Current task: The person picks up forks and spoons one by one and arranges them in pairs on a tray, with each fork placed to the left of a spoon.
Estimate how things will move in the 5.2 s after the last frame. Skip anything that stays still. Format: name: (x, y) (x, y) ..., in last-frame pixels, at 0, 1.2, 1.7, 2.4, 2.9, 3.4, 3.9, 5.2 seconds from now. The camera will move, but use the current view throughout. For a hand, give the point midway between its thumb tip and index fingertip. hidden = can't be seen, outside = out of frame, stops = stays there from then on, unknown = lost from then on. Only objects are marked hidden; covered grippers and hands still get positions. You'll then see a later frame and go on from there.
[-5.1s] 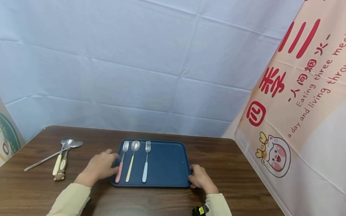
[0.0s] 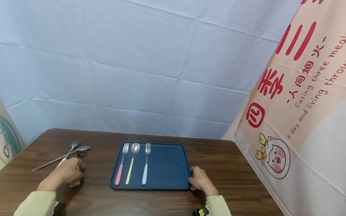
spoon with brown bear handle: (78, 167) hidden (86, 166) (94, 163) (105, 161) (114, 160) (125, 160) (151, 165)

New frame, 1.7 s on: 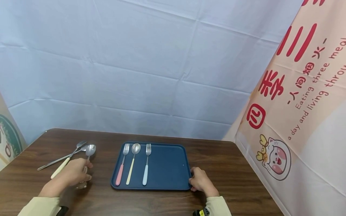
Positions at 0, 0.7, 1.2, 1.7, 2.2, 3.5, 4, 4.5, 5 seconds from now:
spoon with brown bear handle: (86, 166) (95, 163) (106, 161) (115, 160) (126, 160) (151, 165) (154, 165) stops
left hand: (95, 172) (104, 167) (114, 166) (123, 166) (133, 167) (158, 170) stops

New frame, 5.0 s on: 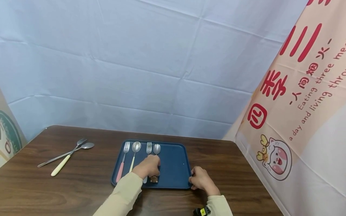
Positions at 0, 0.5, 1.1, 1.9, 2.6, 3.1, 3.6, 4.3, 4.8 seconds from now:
left hand: (160, 171) (160, 170) (162, 171) (164, 169) (162, 170) (149, 167) (134, 164) (117, 162) (104, 160)

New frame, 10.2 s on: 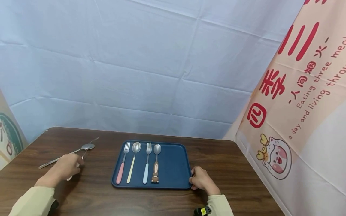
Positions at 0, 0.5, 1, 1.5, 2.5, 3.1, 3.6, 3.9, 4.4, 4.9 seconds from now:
fork with pale yellow handle: (82, 158) (90, 157) (97, 158) (105, 157) (124, 158) (134, 159) (147, 158) (154, 159) (160, 160) (167, 163)
left hand: (84, 166) (94, 166) (102, 166) (109, 166) (129, 166) (140, 165) (154, 165) (159, 167) (166, 166) (173, 169)

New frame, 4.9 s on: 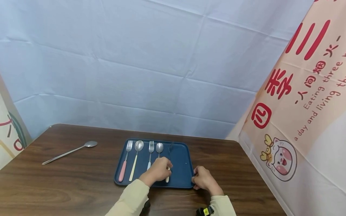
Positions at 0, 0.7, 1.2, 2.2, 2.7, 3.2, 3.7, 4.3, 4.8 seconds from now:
left hand: (175, 168) (181, 172) (182, 173) (181, 172) (180, 172) (181, 172) (181, 173) (180, 177) (178, 175)

